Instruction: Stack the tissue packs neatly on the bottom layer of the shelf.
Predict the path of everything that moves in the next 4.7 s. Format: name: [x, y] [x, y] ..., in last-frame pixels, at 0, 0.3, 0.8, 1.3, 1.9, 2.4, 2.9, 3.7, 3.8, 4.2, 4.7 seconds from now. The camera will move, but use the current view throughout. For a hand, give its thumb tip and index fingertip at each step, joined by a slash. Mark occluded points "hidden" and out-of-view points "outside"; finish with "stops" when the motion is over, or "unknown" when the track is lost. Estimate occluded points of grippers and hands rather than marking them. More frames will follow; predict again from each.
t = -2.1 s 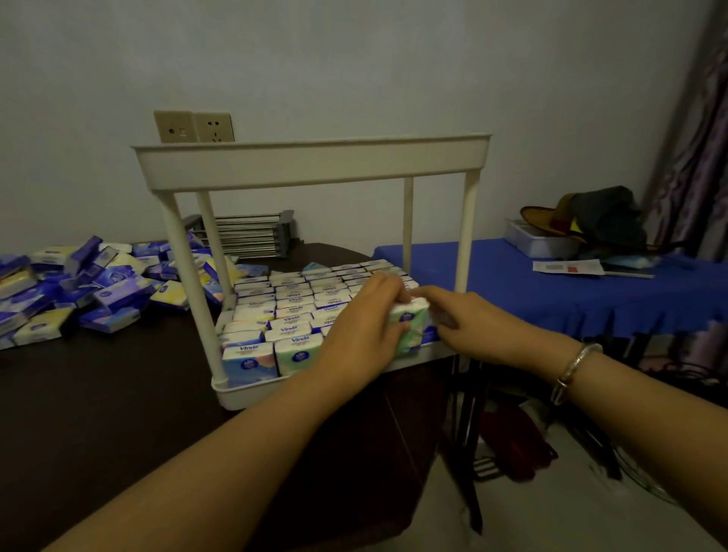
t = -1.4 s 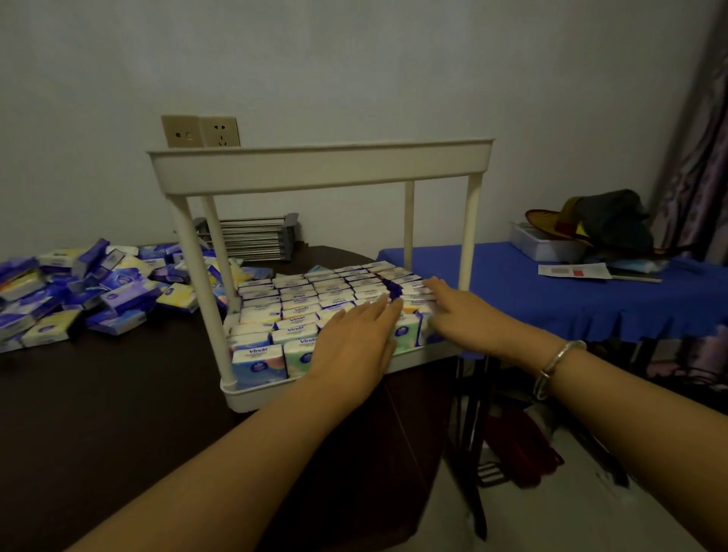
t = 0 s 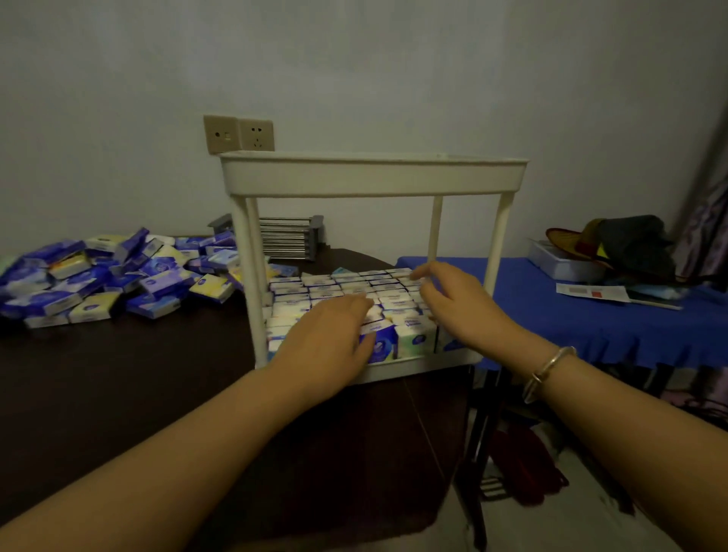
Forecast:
yellow and dark blue tissue pack: [212, 288] [212, 288] [212, 288] [212, 288] [164, 317] [177, 371] [214, 421] [284, 349] [286, 348] [281, 355] hidden
lilac tissue pack: [166, 282] [166, 282] [166, 282] [166, 282] [124, 330] [138, 377] [146, 361] [213, 361] [214, 363] [232, 363] [293, 332]
blue tissue pack: [154, 305] [154, 305] [154, 305] [154, 305] [125, 348] [130, 410] [145, 405] [200, 411] [200, 413] [217, 416] [276, 397]
left hand: [381, 327]/[381, 287] [254, 347]/[266, 334] [72, 355]/[85, 339] [76, 346]/[83, 323] [85, 334]/[81, 302] [117, 398]/[117, 362] [142, 383]/[125, 345] [214, 385]/[211, 341] [214, 386]/[212, 341] [231, 391]/[232, 342] [291, 373]/[285, 298]
right hand: [421, 277]/[406, 269] [292, 318]/[278, 320] [150, 323]/[145, 311] [125, 310]/[163, 269] [83, 358]/[104, 317] [159, 388]/[145, 341] [210, 448]/[187, 419] [284, 333]/[255, 318] [286, 331]/[257, 316] [276, 349]/[254, 320] [302, 328]/[301, 311]

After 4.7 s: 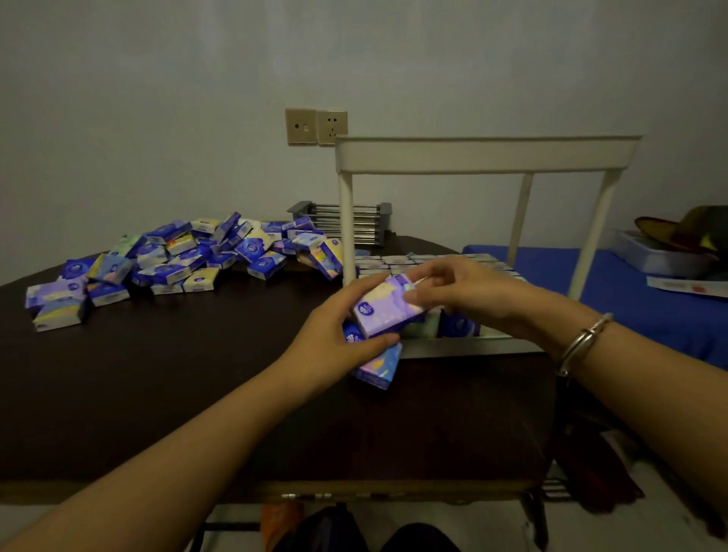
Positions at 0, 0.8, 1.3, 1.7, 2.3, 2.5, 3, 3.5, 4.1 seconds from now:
lilac tissue pack: [388, 304] [422, 318] stops
blue tissue pack: [377, 360] [393, 337] [472, 303] [459, 320] stops
left hand: [395, 337]/[389, 269] [389, 292]/[396, 273] [449, 286]/[451, 303] [437, 304]/[441, 286] [511, 322]/[517, 279] [498, 320]/[512, 282] [455, 304]/[462, 270] [198, 329]/[212, 314] [182, 289]/[155, 259]
right hand: [404, 298]/[399, 284] [414, 287]/[401, 284] [488, 285]/[472, 259] [458, 319]/[448, 306] [549, 311]/[547, 297] [546, 319]/[539, 311] [522, 305]/[508, 270] [269, 315]/[251, 305] [204, 288]/[195, 263]

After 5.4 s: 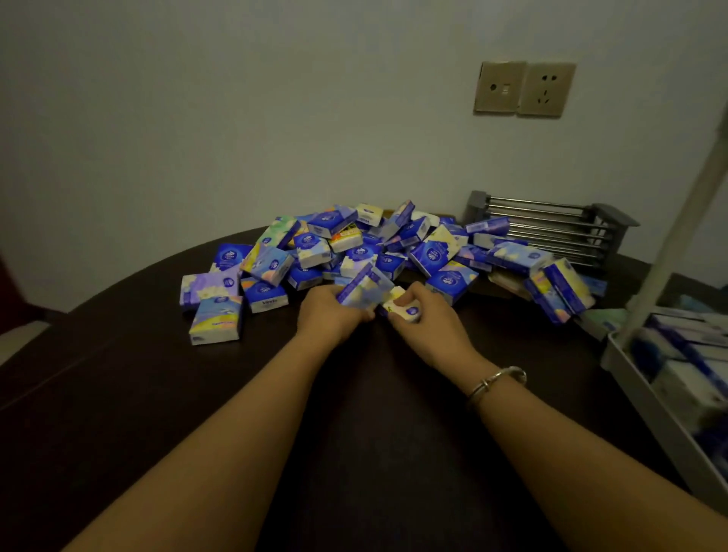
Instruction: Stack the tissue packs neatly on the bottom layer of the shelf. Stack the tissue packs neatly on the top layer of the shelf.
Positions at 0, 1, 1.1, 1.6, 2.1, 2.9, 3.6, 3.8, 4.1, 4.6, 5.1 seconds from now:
bunch of light blue and yellow tissue packs: [373, 293] hidden hidden outside outside outside stops
bunch of dark blue tissue packs: hidden hidden hidden hidden hidden hidden [392, 256] [392, 256] [392, 256] [373, 262] [404, 330]

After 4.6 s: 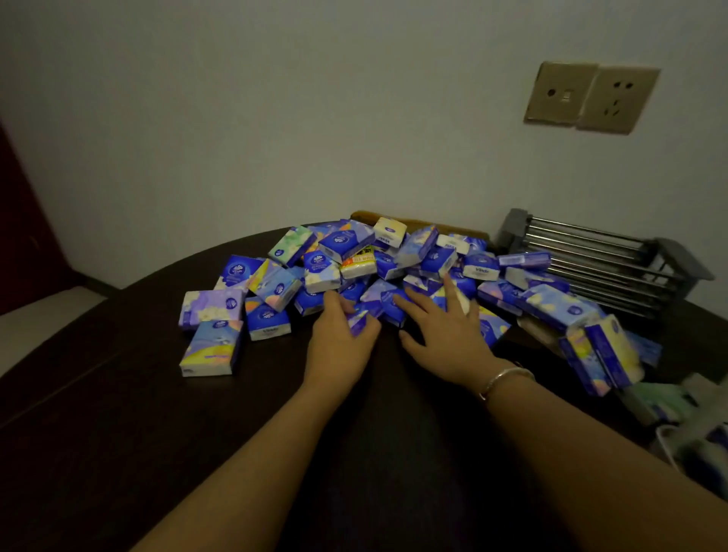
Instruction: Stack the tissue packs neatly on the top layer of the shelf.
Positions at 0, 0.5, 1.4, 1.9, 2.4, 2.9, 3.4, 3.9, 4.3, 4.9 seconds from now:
bunch of dark blue tissue packs: [381, 311] [399, 420] hidden hidden hidden hidden hidden hidden hidden hidden
left hand: [372, 312]/[355, 302] [394, 421]/[372, 341] unknown
right hand: [397, 329]/[396, 289] [403, 442]/[385, 380] unknown

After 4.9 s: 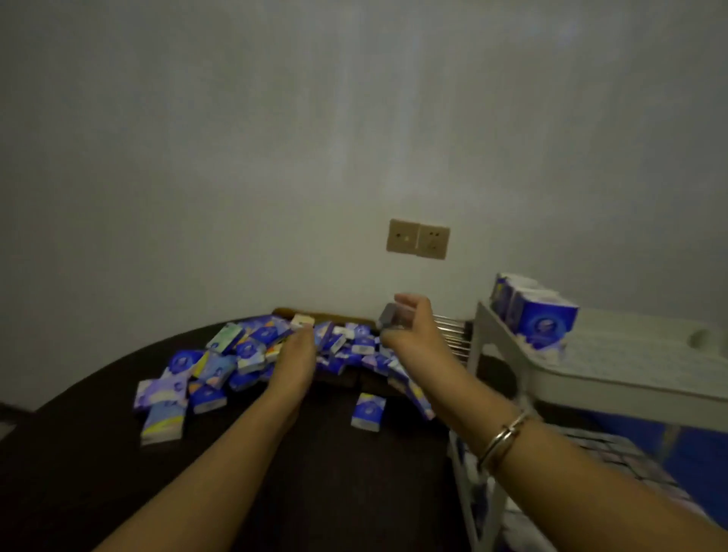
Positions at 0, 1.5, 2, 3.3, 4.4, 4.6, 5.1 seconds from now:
bunch of multicoloured tissue packs: [208, 389] [176, 396] [216, 414] [545, 250] [530, 333] [536, 339] [563, 326]
left hand: [312, 327]/[325, 334] [158, 386]/[143, 388] [204, 378]/[195, 380] [538, 211]/[582, 230] [572, 365]/[542, 318] [578, 353]/[538, 333] [352, 328]/[340, 298]
right hand: [381, 335]/[390, 295] [190, 416]/[190, 383] [243, 457]/[258, 430] [572, 224]/[569, 210] [564, 357]/[541, 358] [603, 363]/[580, 364] [417, 323]/[404, 279]

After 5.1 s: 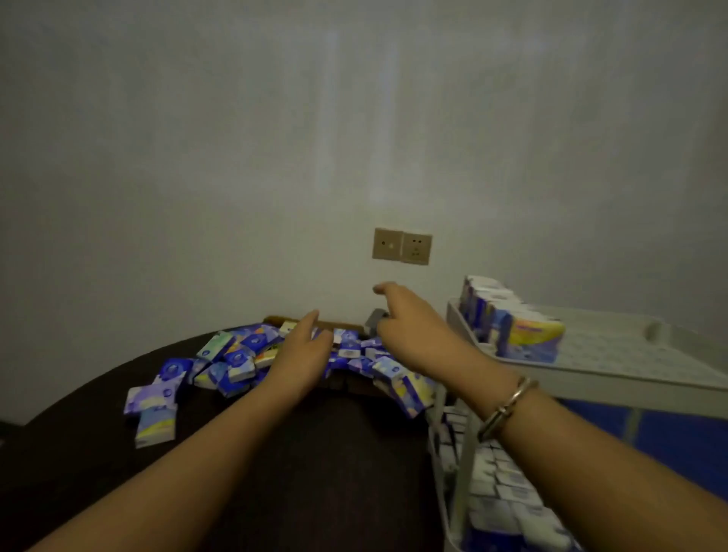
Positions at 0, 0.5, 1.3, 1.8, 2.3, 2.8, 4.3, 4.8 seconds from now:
bunch of pale blue and yellow tissue packs: [404, 385] [404, 385] [333, 405] [333, 415] [302, 408] [314, 405] [524, 311] [523, 309]
left hand: [328, 328]/[318, 302] [298, 414]/[291, 391] [312, 390]/[300, 376] [321, 418]/[310, 390] [306, 389]/[301, 374] [311, 387]/[308, 384] unknown
right hand: [383, 321]/[373, 282] [357, 408]/[372, 370] [335, 403]/[321, 382] [348, 423]/[345, 393] [330, 405]/[325, 393] [324, 386]/[326, 378] [537, 316]/[557, 298] [544, 322]/[539, 317]

